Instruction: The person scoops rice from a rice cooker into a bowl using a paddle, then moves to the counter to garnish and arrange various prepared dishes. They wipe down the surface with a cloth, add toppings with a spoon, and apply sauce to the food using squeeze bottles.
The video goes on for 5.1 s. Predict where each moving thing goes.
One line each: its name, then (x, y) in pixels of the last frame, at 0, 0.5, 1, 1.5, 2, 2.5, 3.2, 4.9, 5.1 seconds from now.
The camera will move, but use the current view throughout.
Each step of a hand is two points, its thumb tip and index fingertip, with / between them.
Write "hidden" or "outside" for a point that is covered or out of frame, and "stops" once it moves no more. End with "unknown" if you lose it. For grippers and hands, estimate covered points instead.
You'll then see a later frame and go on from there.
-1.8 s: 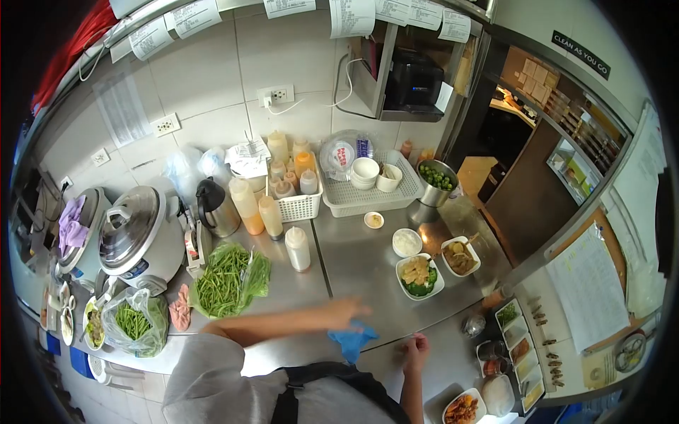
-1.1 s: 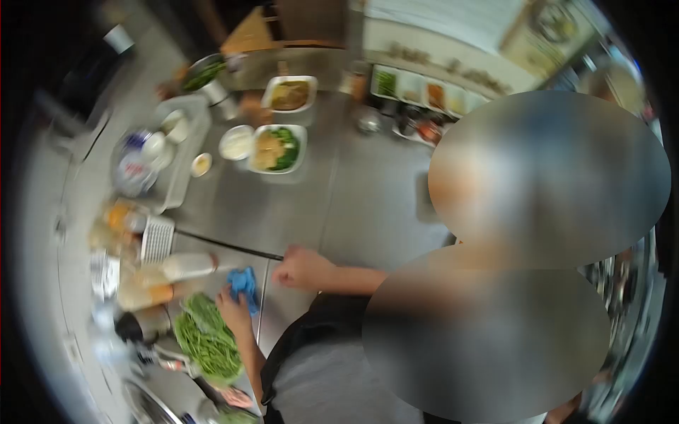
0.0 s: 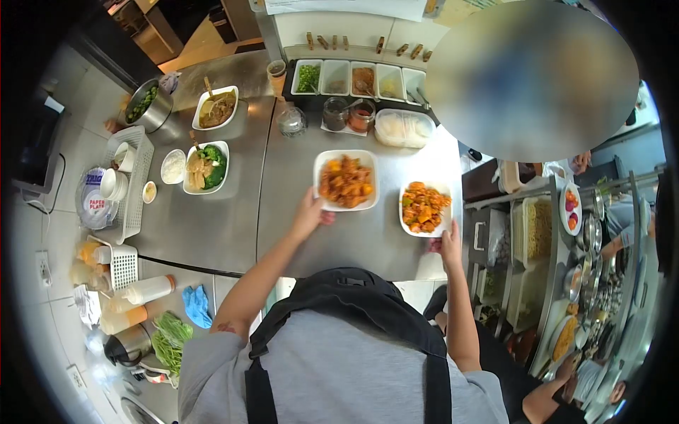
blue cleaning cloth: (196, 305) (196, 305) (196, 305) (193, 299) (223, 282) (227, 269) (224, 263) (227, 279) (227, 279)
white square bowl of sweet and sour meat: (346, 180) (292, 209) (342, 212) stops
white square bowl of sweet and sour meat: (425, 207) (351, 155) (343, 152) stops
small metal spoon: hidden (367, 86) (367, 86) (373, 117) (361, 139) (381, 146) (368, 113) hidden hidden
left hand: (323, 195)/(323, 191) (269, 228)/(268, 216) (307, 232)/(302, 218) (208, 302)/(195, 297) (212, 275)/(208, 273) (231, 273)/(222, 268) (227, 270)/(221, 268) unknown
right hand: (443, 232)/(449, 217) (370, 178)/(374, 165) (370, 113)/(366, 108) (392, 128)/(386, 120) (397, 165)/(383, 148) (398, 149)/(387, 133) (393, 118)/(384, 114) unknown

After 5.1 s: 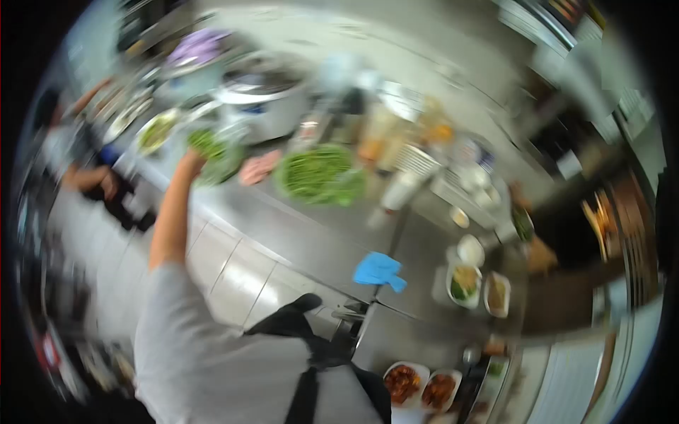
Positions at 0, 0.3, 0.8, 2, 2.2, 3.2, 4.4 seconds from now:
blue cleaning cloth: (379, 271) (379, 271) (393, 270) (392, 268) (392, 269) (391, 268) (386, 269)
small metal spoon: hidden hidden hidden (475, 414) (474, 409) (479, 414) (425, 411)
left hand: (218, 165)/(218, 158) (349, 281)/(361, 277) (398, 279)/(397, 273) (400, 279)/(399, 275) (400, 279)/(399, 275) (399, 278)/(398, 275) (377, 283)/(385, 277)
right hand: (470, 418)/outside (467, 416)/(465, 418) (472, 417)/(467, 417) (471, 418)/(475, 413) (470, 419)/(472, 415) (473, 423)/(478, 418) outside/(415, 421)

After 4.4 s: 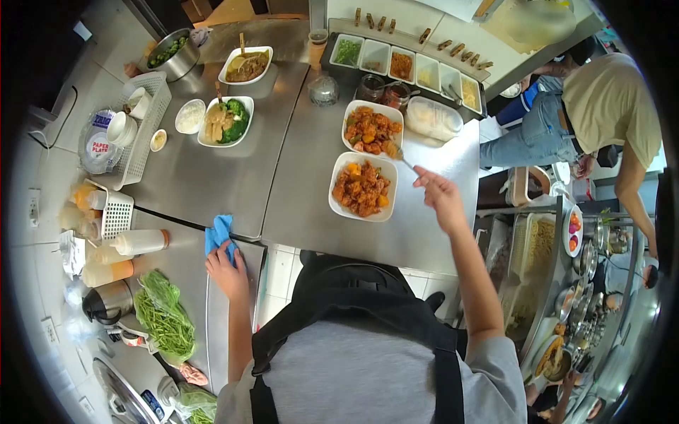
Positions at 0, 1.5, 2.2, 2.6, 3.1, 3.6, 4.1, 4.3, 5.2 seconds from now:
blue cleaning cloth: (220, 237) (453, 260) (415, 200) (420, 210) (408, 211) (406, 214) (405, 206) (400, 200) (362, 236)
white square bowl of sweet and sour meat: (363, 188) (363, 188) (360, 199) (365, 207) (364, 208) (361, 211) (343, 191) (338, 214) (314, 209)
left hand: (235, 249)/(227, 242) (335, 151)/(335, 148) (354, 164)/(354, 154) (361, 173)/(358, 168) (356, 177)/(357, 170) (354, 176)/(355, 170) (322, 170)/(322, 164) (327, 182)/(327, 174) (302, 240)/(310, 243)
right hand: (423, 180)/(416, 169) (455, 265)/(460, 258) (392, 172)/(400, 177) (371, 169)/(373, 167) (384, 186)/(392, 184) (391, 194)/(399, 193) (402, 187)/(407, 189) (369, 177)/(372, 176) (349, 238)/(351, 231)

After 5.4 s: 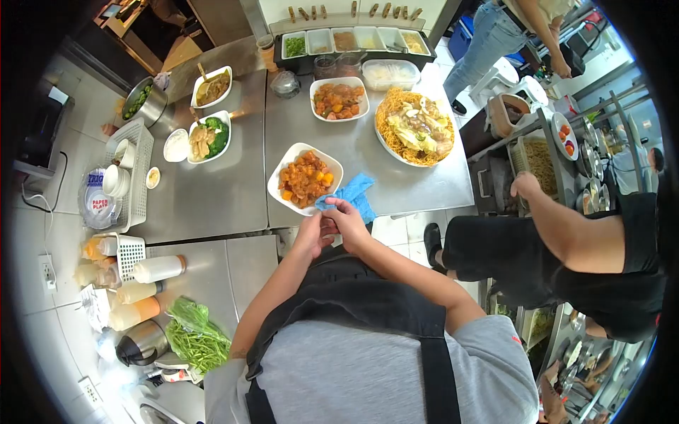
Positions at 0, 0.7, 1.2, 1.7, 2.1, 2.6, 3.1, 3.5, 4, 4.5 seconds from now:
blue cleaning cloth: (351, 197) (342, 206) (351, 196) (360, 186) (376, 167) (357, 172) (407, 206) (334, 155) (319, 152) (333, 152)
white square bowl of sweet and sour meat: (306, 179) (305, 175) (304, 183) (247, 206) (242, 202) stops
white square bowl of sweet and sour meat: (339, 100) (339, 100) (339, 100) (339, 100) (339, 100) (330, 112) (318, 177) (318, 189) stops
left hand: (322, 209)/(329, 216) (281, 194)/(281, 189) (278, 208)/(274, 196) (231, 229)/(225, 223) (311, 126)/(307, 121) (304, 124)/(302, 119) (289, 161)/(290, 156) (292, 165)/(294, 163) stops
right hand: (328, 210)/(328, 201) (343, 199)/(341, 182) (309, 181)/(286, 186) (349, 179)/(358, 183) (379, 161)/(384, 158) (374, 189)/(356, 176) (407, 197)/(413, 189) (321, 145)/(322, 137) (322, 156)/(324, 152) (333, 156)/(337, 153)

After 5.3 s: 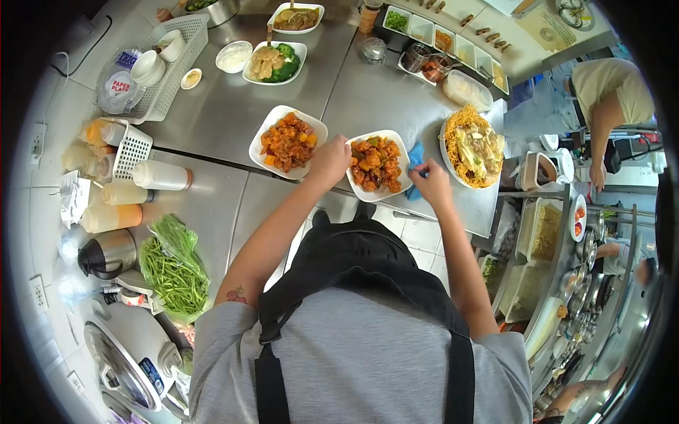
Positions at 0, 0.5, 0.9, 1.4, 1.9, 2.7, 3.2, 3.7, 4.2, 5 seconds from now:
blue cleaning cloth: (415, 170) (403, 183) (423, 198) (414, 180) (420, 174) (414, 155) (412, 160) (417, 151) (421, 168) (401, 251)
white square bowl of sweet and sour meat: (377, 165) (384, 158) (384, 155) (383, 155) (381, 153) (377, 157) (377, 159) (376, 158) (369, 164) (363, 138)
left hand: (346, 146)/(343, 142) (368, 186)/(381, 194) (395, 201)/(393, 214) (348, 160)/(347, 156) (350, 157)/(352, 158) (341, 158)/(341, 151) (343, 158)/(343, 151) (343, 157)/(342, 150) (334, 161)/(334, 153) (382, 227)/(380, 217)
right hand: (411, 171)/(419, 168) (414, 174)/(413, 176) (421, 189)/(427, 190) (424, 156)/(424, 157) (420, 143)/(418, 141) (422, 113)/(424, 113) (386, 126)/(383, 115) (412, 128)/(413, 126) (395, 137)/(394, 133) (399, 260)/(404, 253)

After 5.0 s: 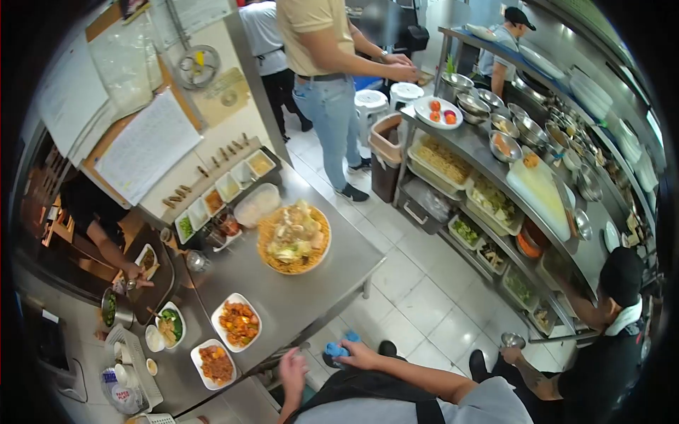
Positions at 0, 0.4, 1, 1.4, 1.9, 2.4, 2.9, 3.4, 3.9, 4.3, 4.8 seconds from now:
blue cleaning cloth: (341, 347) (401, 318) (390, 314) (357, 318) (314, 301) (283, 300) (276, 306) stops
wooden clothespin: hidden hidden hidden hidden hidden hidden (217, 305) (220, 296) (196, 269) (164, 205) (155, 206)
left hand: (297, 356)/(294, 351) (393, 323)/(388, 326) (361, 308)/(367, 302) (339, 319)/(342, 311) (242, 338)/(244, 323) (185, 374)/(193, 373) (169, 360)/(170, 358) (175, 366)/(168, 363) (193, 394)/(189, 393) stops
right hand: (336, 358)/(336, 349) (414, 334)/(419, 322) (391, 316)/(386, 312) (347, 324)/(347, 316) (293, 310)/(302, 304) (268, 314)/(266, 302) (262, 319)/(255, 308) (221, 303)/(224, 293) (193, 259)/(192, 255) (169, 201)/(169, 196) (158, 206)/(155, 198)

